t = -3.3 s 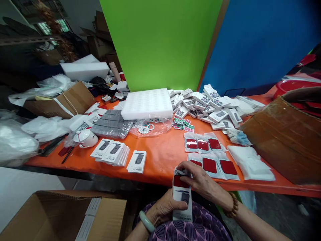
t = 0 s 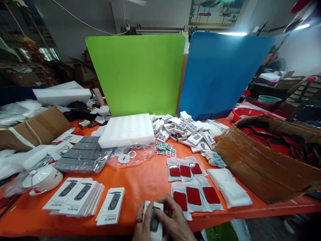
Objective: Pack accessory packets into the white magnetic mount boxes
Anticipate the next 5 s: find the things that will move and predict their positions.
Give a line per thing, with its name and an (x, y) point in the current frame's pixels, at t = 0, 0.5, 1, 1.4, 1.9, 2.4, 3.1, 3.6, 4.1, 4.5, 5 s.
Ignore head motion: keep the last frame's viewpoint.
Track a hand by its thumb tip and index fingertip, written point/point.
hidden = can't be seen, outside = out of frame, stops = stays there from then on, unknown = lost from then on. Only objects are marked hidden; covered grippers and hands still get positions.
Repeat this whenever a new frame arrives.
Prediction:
white magnetic mount box: (153, 220) (130, 213) (111, 206) stops
white magnetic mount box: (196, 139) (196, 138) (198, 146) (157, 216) (148, 230) (146, 231) (148, 234) outside outside outside outside
red pad accessory packet: (174, 171) (174, 171) (174, 171) (174, 171) (174, 171) (168, 171) (162, 177) (158, 212) outside hidden hidden
right hand: (156, 212)/(158, 209) (193, 139)/(201, 136) (198, 144)/(205, 140) (165, 194)/(162, 184) (169, 162)/(171, 164) (163, 163)/(167, 161) (160, 175)/(163, 171) (153, 217)/(154, 206) outside (160, 240)/(159, 226) outside

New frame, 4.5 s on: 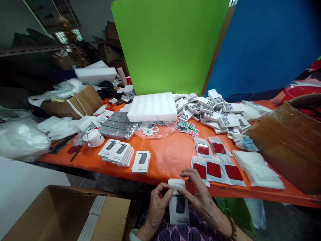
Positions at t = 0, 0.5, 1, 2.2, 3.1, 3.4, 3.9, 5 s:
white magnetic mount box: (179, 206) (180, 209) (180, 206) (179, 208) (171, 182) (141, 159) (140, 157) (139, 160)
white magnetic mount box: (229, 121) (229, 121) (229, 121) (229, 121) (229, 121) (229, 121) (227, 120) (175, 173)
left hand: (174, 190)/(172, 192) (175, 190)/(174, 196) (176, 194)/(176, 193) (175, 192)/(173, 192) (175, 191)/(168, 168) (147, 161)/(143, 148) (148, 156)/(144, 147) (179, 185)/(172, 166)
right hand: (181, 187)/(180, 179) (180, 192)/(185, 199) (183, 192)/(184, 197) (180, 192)/(181, 195) (173, 172)/(175, 173) (187, 141)/(188, 135) (222, 122)/(224, 117) (184, 162)/(180, 161)

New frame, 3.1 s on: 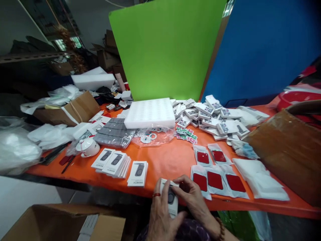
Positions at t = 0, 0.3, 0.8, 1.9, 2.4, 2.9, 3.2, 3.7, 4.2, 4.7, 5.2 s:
white magnetic mount box: (170, 197) (138, 171) (137, 169) (135, 171) stops
white magnetic mount box: (226, 128) (226, 128) (225, 127) (174, 187) (176, 214) (177, 210) (175, 204) (179, 207) (185, 222) (184, 224) (185, 225)
red pad accessory packet: (200, 181) (200, 181) (200, 181) (200, 181) (200, 181) (200, 181) (197, 175) (190, 173) (184, 196) (181, 203) (183, 202)
left hand: (175, 207)/(167, 181) (144, 173)/(140, 158) (145, 168)/(141, 158) (179, 201)/(171, 178) (181, 210)/(182, 206) (183, 215)/(182, 207) (179, 207)/(180, 199) (182, 204)/(185, 204) (191, 228)/(196, 216) (189, 231)/(196, 220) (186, 226)/(177, 199)
right hand: (172, 187)/(174, 187) (186, 151)/(186, 144) (221, 129)/(222, 123) (184, 175)/(179, 172) (179, 192)/(178, 194) (198, 166)/(200, 169) (194, 161)/(198, 166) (189, 167)/(187, 161) (181, 191)/(179, 185) (181, 202)/(181, 199) (187, 212)/(183, 206)

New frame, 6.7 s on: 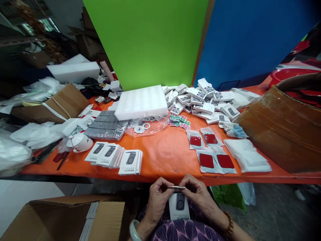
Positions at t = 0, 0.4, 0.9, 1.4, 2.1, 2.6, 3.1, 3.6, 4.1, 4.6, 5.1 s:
white magnetic mount box: (179, 204) (179, 204) (178, 201) (166, 172) (152, 159) (151, 163) stops
white magnetic mount box: (205, 110) (205, 110) (205, 110) (205, 110) (204, 107) (182, 166) (178, 172) (173, 178) (179, 188) (179, 193) (178, 194)
red pad accessory packet: (196, 141) (196, 141) (196, 141) (196, 141) (196, 141) (196, 141) (196, 141) (189, 145) (181, 162) (180, 169) (177, 170)
right hand: (180, 188)/(182, 190) (180, 189)/(182, 194) (176, 186)/(180, 190) (170, 163)/(170, 164) (205, 110)/(205, 103) (184, 165)/(181, 158) (189, 130)/(195, 131) (188, 141)/(189, 137) (180, 158)/(173, 152) (179, 165)/(176, 160) (177, 168)/(175, 165)

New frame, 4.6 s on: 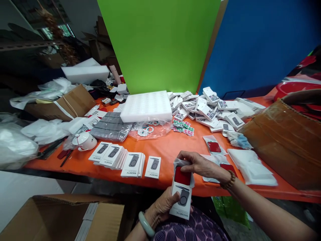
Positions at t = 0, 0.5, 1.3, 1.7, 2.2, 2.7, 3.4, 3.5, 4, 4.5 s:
white magnetic mount box: (181, 199) (179, 201) (182, 215) (179, 213) (180, 211) (178, 212) (176, 209) (176, 210) (176, 213) (176, 208)
red pad accessory packet: (183, 175) (179, 176) (184, 194) (179, 199) (178, 194) hidden hidden hidden hidden hidden
left hand: (178, 193)/(190, 196) (175, 193)/(188, 196) (188, 216)/(197, 206) (185, 223)/(186, 204) (177, 207)/(172, 187) (174, 195)/(172, 201) (171, 194)/(169, 197) (170, 192)/(167, 191) (172, 197)/(171, 198) (173, 198)/(171, 200)
right hand: (182, 170)/(179, 166) (180, 174)/(178, 170) (184, 200)/(181, 189) (179, 210)/(176, 203) (185, 193)/(186, 188) (181, 196)/(184, 204) (177, 194)/(179, 198) (178, 194)/(179, 191) (177, 198)/(179, 202) (176, 199)/(177, 201)

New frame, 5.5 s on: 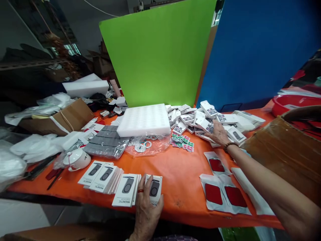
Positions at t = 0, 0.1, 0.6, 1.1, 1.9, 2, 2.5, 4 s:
white magnetic mount box: (204, 124) (204, 124) (209, 124) (189, 229) (183, 210) (185, 208) (183, 197) (188, 200)
red pad accessory packet: (216, 165) (216, 165) (216, 165) (216, 165) (214, 164) (214, 164) (214, 169) (198, 190)
left hand: (157, 193)/(152, 177) (156, 192)/(151, 177) (160, 191)/(155, 177) (181, 208)/(194, 220) (179, 209)/(185, 208) (182, 207)/(185, 204) (183, 199)/(179, 195) (178, 193)/(185, 194)
right hand: (205, 132)/(213, 121) (205, 132)/(212, 120) (203, 133)/(210, 122) (204, 226)/(185, 191) (214, 152)/(218, 154) (213, 156)/(216, 154) (214, 165)/(212, 161) (202, 186)/(194, 177)

